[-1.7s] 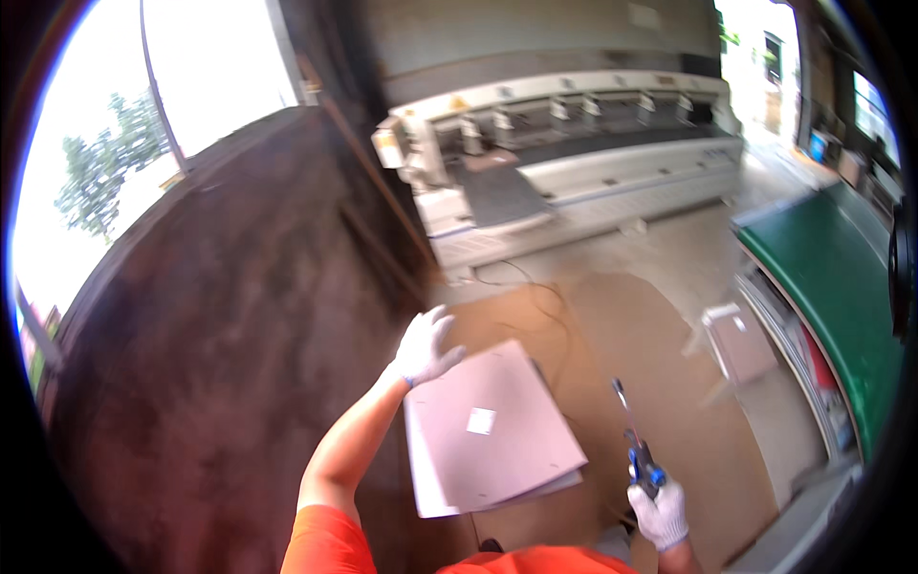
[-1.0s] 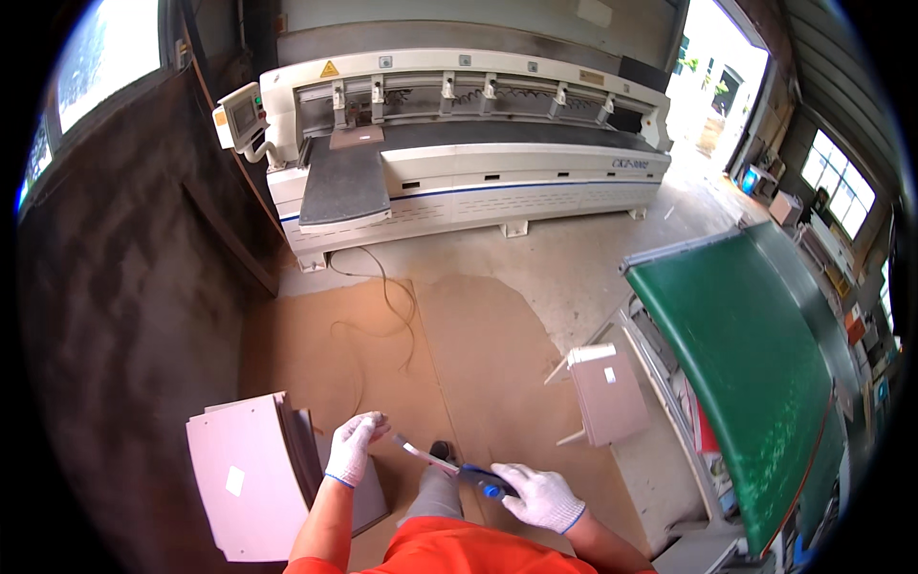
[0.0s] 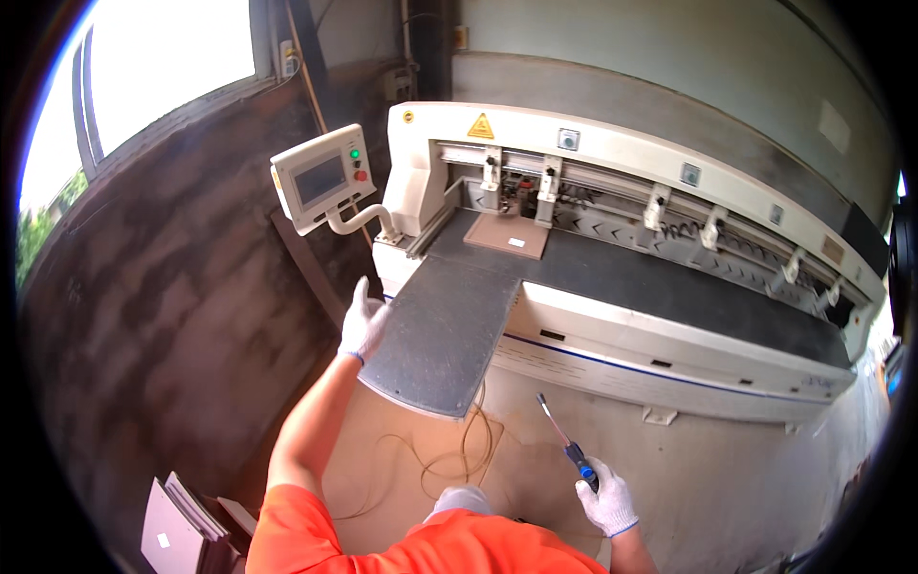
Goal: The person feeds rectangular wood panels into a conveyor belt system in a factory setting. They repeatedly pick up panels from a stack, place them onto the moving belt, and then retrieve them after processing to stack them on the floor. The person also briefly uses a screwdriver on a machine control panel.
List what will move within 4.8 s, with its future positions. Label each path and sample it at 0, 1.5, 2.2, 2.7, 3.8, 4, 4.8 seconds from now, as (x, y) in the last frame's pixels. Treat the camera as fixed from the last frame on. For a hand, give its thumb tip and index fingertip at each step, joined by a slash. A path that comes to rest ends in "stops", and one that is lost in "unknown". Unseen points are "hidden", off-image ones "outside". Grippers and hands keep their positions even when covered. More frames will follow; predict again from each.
blue and black air blow gun: (577, 456) (549, 315) (577, 208) (570, 197) (524, 553) (480, 538) (556, 509)
left hand: (384, 308)/(360, 278) (340, 202)/(317, 183) (439, 360)/(424, 349) (442, 407)/(428, 402) outside outside (612, 540)/(610, 537)
right hand: (578, 484)/(589, 461) (557, 330)/(558, 314) (576, 223)/(586, 219) (569, 215)/(578, 217) (545, 535)/(531, 535) (493, 515)/(473, 506) (569, 488)/(556, 485)

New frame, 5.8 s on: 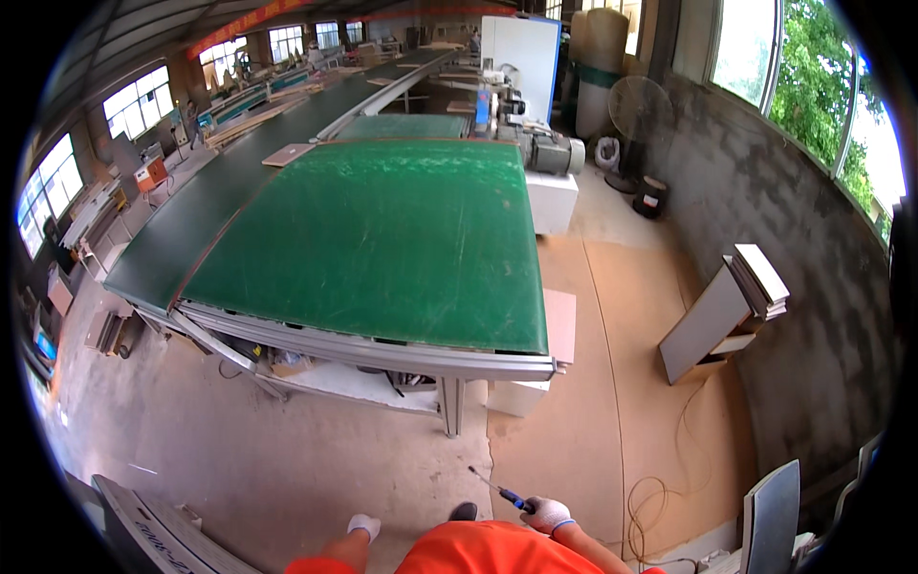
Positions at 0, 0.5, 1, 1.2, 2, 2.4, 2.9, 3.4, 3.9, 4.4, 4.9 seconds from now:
blue and black air blow gun: (509, 497) (580, 534) (599, 557) (652, 573) outside outside outside outside hidden hidden hidden
left hand: (378, 519)/(373, 523) (433, 506)/(430, 508) (453, 489)/(443, 488) (511, 506)/(502, 501) (743, 540)/(745, 538) unknown
right hand: (524, 516)/(528, 510) (572, 551)/(577, 537) (586, 570)/(591, 570) outside outside outside outside outside unknown

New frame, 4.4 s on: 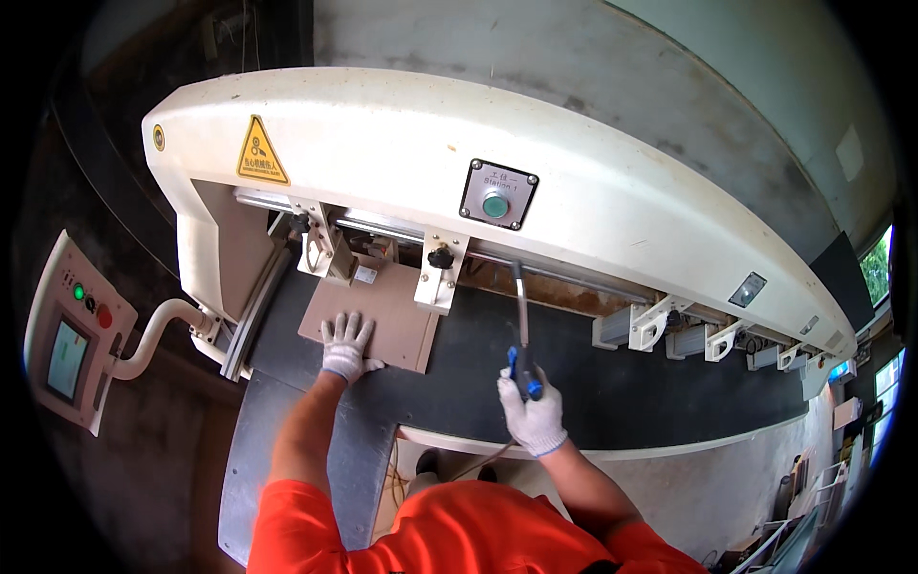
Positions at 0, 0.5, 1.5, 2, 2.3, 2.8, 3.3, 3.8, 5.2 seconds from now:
blue and black air blow gun: (524, 366) (490, 339) (556, 465) (472, 567) outside (539, 494) outside outside (595, 505)
left hand: (382, 366)/(368, 322) (359, 445)/(333, 426) (350, 465)/(328, 451) (344, 534)/(344, 525) outside outside outside outside (469, 499)/(450, 490)
right hand: (501, 385)/(511, 369) (468, 361)/(479, 340) (551, 484)/(557, 483) outside/(492, 560) outside (529, 513)/(534, 512) outside outside (601, 513)/(605, 507)

